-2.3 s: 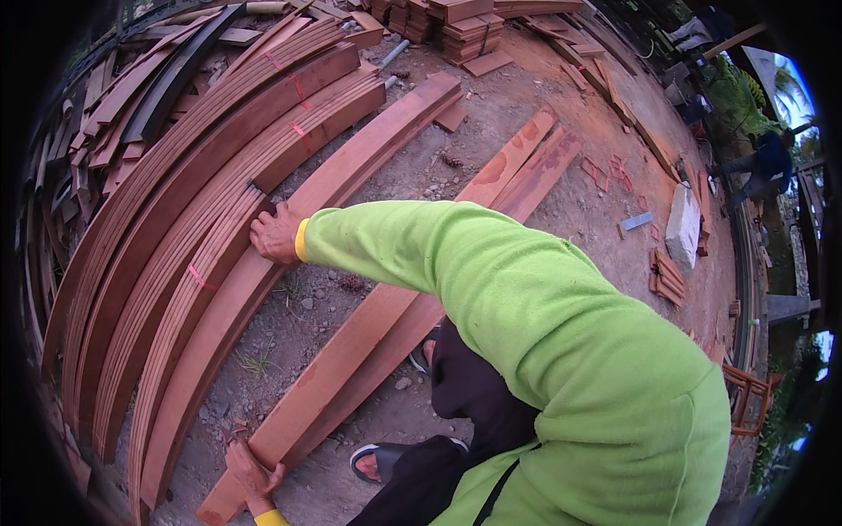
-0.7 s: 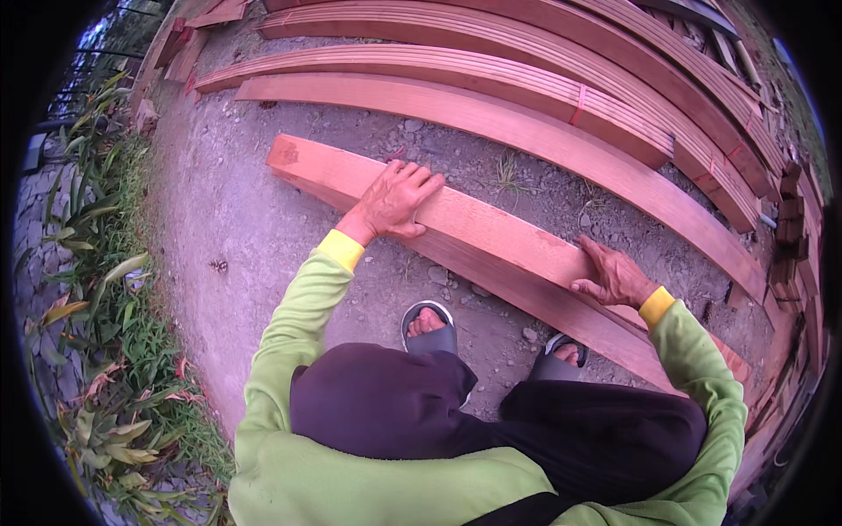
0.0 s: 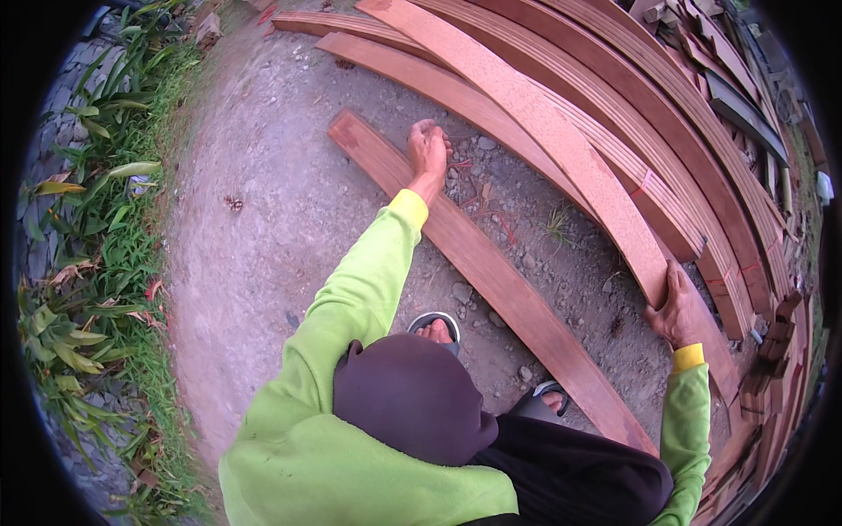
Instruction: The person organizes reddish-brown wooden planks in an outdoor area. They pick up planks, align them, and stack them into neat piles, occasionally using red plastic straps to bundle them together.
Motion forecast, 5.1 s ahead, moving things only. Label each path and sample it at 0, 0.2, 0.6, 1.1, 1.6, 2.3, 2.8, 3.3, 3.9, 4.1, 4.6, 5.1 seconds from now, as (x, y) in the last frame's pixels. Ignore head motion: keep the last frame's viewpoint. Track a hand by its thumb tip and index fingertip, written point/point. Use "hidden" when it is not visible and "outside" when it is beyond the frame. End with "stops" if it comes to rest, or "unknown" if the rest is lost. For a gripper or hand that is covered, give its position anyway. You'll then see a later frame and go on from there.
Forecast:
light reddish plank with dark stains: (579, 160) (580, 146) (572, 161) (572, 151) (545, 105) (502, 47) (635, 217) (609, 262) (621, 291) (626, 292) (578, 214) (628, 188)
reddish-brown wooden plank: (539, 158) (539, 158) (547, 174) (540, 198) (523, 195) (494, 102) (631, 253) (609, 284) (619, 311) (618, 294) (612, 248) (602, 199)
left hand: (442, 127)/(433, 121) (465, 103)/(468, 114) (493, 132)/(493, 126) (421, 132)/(452, 111) (313, 126)/(365, 86) (174, 21)/outside (149, 43)/(197, 5) (267, 63)/(321, 41) (291, 73)/(341, 52) (293, 80)/(342, 59) (261, 88)/(306, 31) (253, 117)/outside
right hand: (655, 308)/(675, 257) (661, 278)/(677, 230) (659, 276)/(673, 233) (677, 325)/(693, 274) (702, 326)/(718, 262) (717, 340)/(738, 277) (672, 311)/(690, 245) (618, 330)/(633, 299) (630, 360)/(648, 332) (640, 360)/(664, 325) (684, 386)/(711, 347) (713, 412)/(738, 377)

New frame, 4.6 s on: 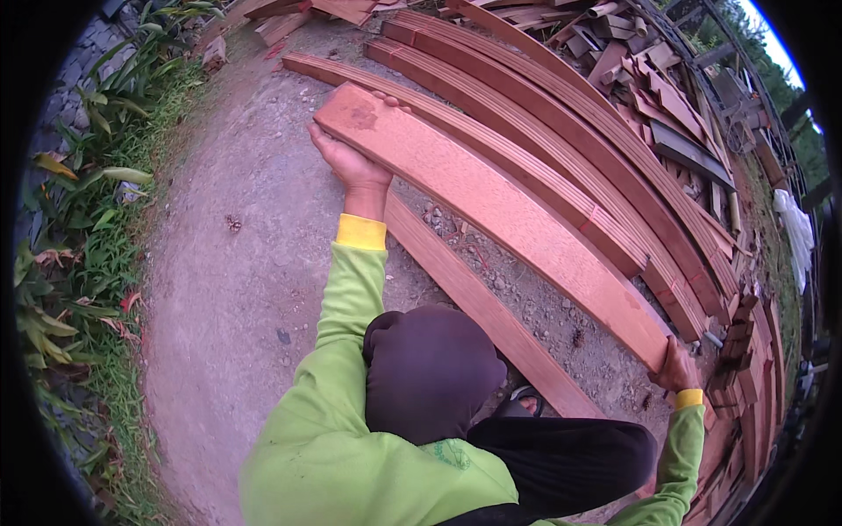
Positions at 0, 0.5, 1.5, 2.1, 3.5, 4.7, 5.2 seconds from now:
light reddish plank with dark stains: (539, 234) (575, 213) (640, 255) (633, 252) (579, 266) (595, 304) (604, 326)
reddish-brown wooden plank: (564, 267) (550, 228) (612, 268) (605, 265) hidden hidden (597, 337)
left hand: (306, 126)/(351, 88) (369, 142)/(415, 79) (365, 240)/(424, 88) (391, 223)/(425, 94) (360, 147)/(402, 111) (358, 146)/(386, 140) (346, 147)/(364, 151)
right hand: (652, 377)/(670, 340) (686, 396)/(703, 362) (691, 415)/(713, 382) (691, 413)/(711, 380) (661, 367)/(671, 340) (705, 421)/(698, 421) (694, 428)/(702, 399)

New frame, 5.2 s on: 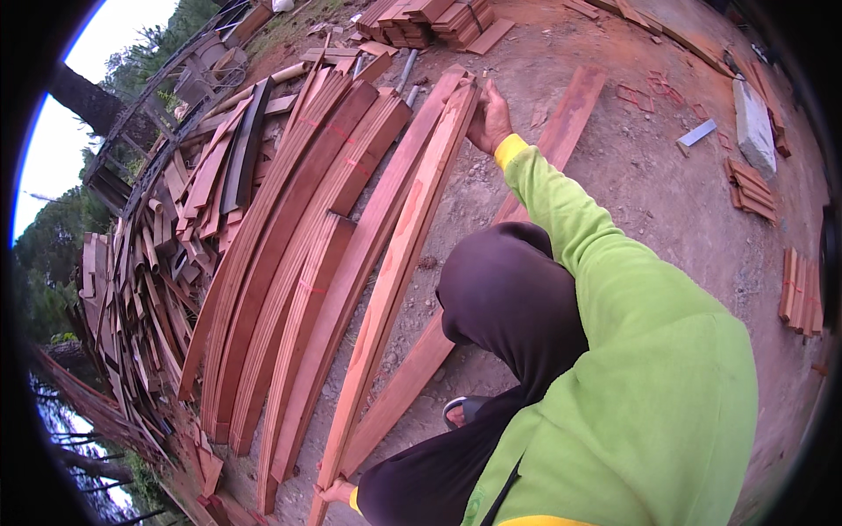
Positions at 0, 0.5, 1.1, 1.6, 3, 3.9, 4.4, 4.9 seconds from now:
light reddish plank with dark stains: (392, 270) (389, 257) (435, 298) (450, 339) (431, 353) (437, 359) (450, 358) (465, 356)
reddish-brown wooden plank: (405, 274) (401, 263) (452, 312) hidden hidden (420, 352) (432, 351) (445, 344)
left hand: (311, 485)/(313, 470) (314, 488)/(318, 472) (349, 465)/(342, 443) (389, 434)/(383, 409) (434, 361)/(435, 340) (428, 393)/(393, 383) (434, 407)/(404, 385) (441, 399)/(416, 390)
right hand: (492, 82)/(455, 87) (458, 84)/(447, 85) (526, 88)/(523, 87) (549, 96)/(556, 93) (517, 251)/(475, 239) (517, 254)/(481, 245) (521, 255)/(489, 249) (539, 257)/(506, 249)

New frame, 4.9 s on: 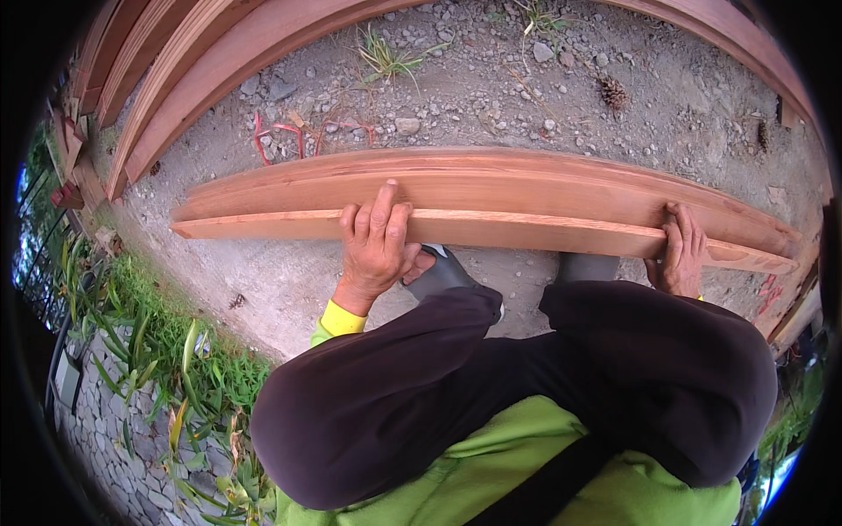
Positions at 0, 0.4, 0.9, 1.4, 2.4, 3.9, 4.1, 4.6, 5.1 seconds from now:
light reddish plank with dark stains: (507, 231) (522, 228) (532, 215) (524, 220) (568, 222) (508, 204) (507, 201) (478, 199) (481, 199)
reddish-brown wooden plank: (507, 197) (522, 197) (524, 193) (516, 197) (558, 200) (489, 173) stops
left hand: (421, 239)/(404, 205) (415, 238)/(406, 204) (412, 235)/(405, 184) (418, 228)/(406, 179) (416, 228)/(397, 174) (415, 223)/(420, 174) (420, 226)/(422, 180) (422, 214)/(424, 174) (425, 211)/(426, 174)
right hand: (657, 251)/(668, 224) (657, 249)/(666, 219) (659, 244)/(668, 207) (662, 240)/(668, 207) (662, 238)/(664, 209) (653, 233)/(662, 192) (652, 232)/(662, 189) (681, 104)/(694, 61) (677, 15)/outside

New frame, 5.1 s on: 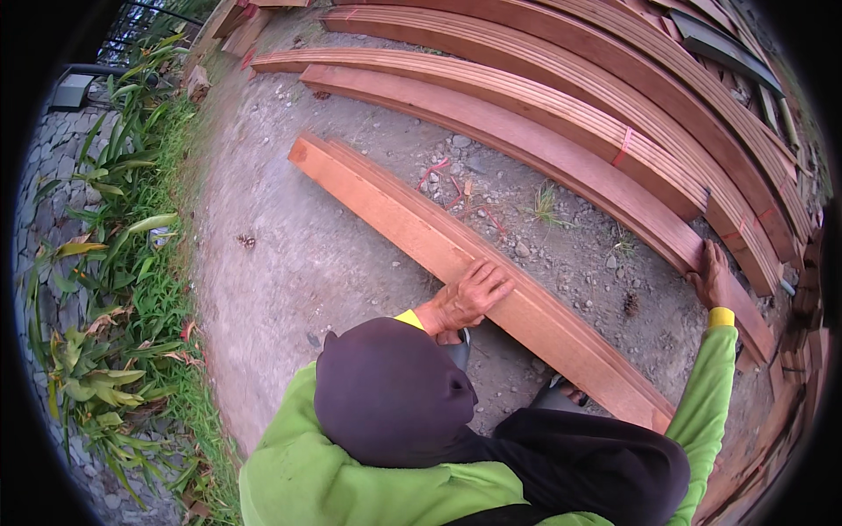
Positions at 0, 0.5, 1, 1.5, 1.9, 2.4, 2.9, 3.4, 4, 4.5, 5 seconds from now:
light reddish plank with dark stains: (526, 320) (521, 290) (627, 234) (613, 189) (608, 190) (588, 182) (554, 199) (626, 265) (663, 323) (569, 228) (559, 163)
reddish-brown wooden plank: (579, 164) (579, 164) (579, 164) hidden hidden hidden (545, 214) (589, 262) (639, 326) (553, 237) (545, 190)
left hand: (483, 305)/(512, 281) (488, 290)/(530, 262) (532, 172)/(573, 143) (529, 156)/(567, 125) (533, 169)/(563, 134) (527, 168)/(519, 129) (417, 146)/(464, 130) (325, 120)/(396, 86) (313, 131)/(359, 102) (336, 148)/(407, 102) (234, 97)/(258, 27)
right hand: (694, 278)/(710, 240) (575, 357)/(596, 295) (627, 261)/(644, 209) (623, 222)/(637, 179) (662, 257)/(690, 222) (686, 282)/(706, 245) (683, 337)/(693, 305) (714, 391)/(732, 364) (733, 418)/(742, 392) (671, 375)/(709, 317) (689, 377)/(745, 307)

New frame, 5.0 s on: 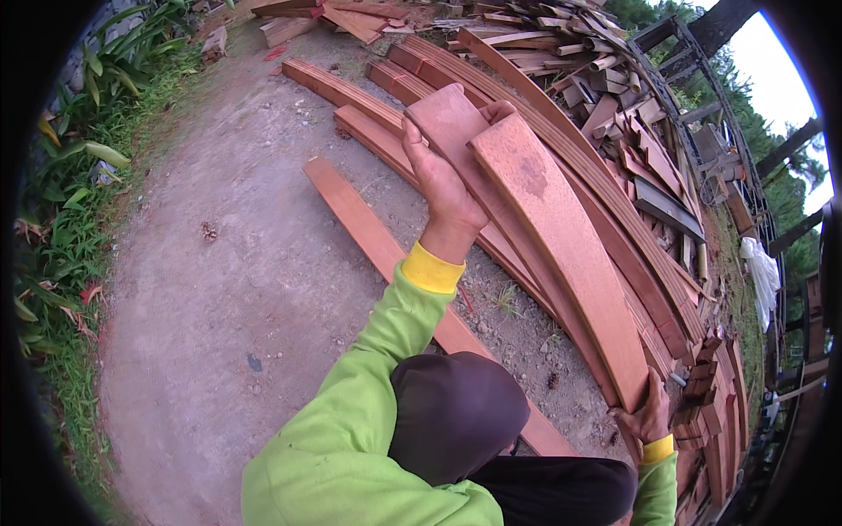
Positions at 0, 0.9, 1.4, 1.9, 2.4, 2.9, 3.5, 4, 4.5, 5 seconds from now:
light reddish plank with dark stains: (579, 270) (569, 264) (569, 245) (554, 248) (551, 244) (555, 243) (551, 242) (551, 245) (542, 241) (534, 244)
reddish-brown wooden plank: (553, 283) (540, 277) (542, 255) (532, 257) (532, 254) (535, 255) (532, 254) (532, 257) (521, 254) hidden
left hand: (402, 115)/(462, 86) (420, 98)/(454, 68) (418, 106)/(470, 78) (427, 122)/(472, 95) (429, 127)/(474, 101) (432, 130)/(477, 105) (439, 131)/(476, 110) (449, 143)/(472, 110) (437, 142)/(467, 104) (394, 127)/(459, 100)
right hand: (611, 417)/(650, 368) (600, 423)/(648, 366) (603, 420)/(647, 367) (603, 414)/(638, 360) (601, 407)/(631, 352) (601, 406)/(633, 353) (601, 404)/(628, 350) (600, 406)/(626, 351) (598, 407)/(624, 354) (597, 410)/(628, 358)

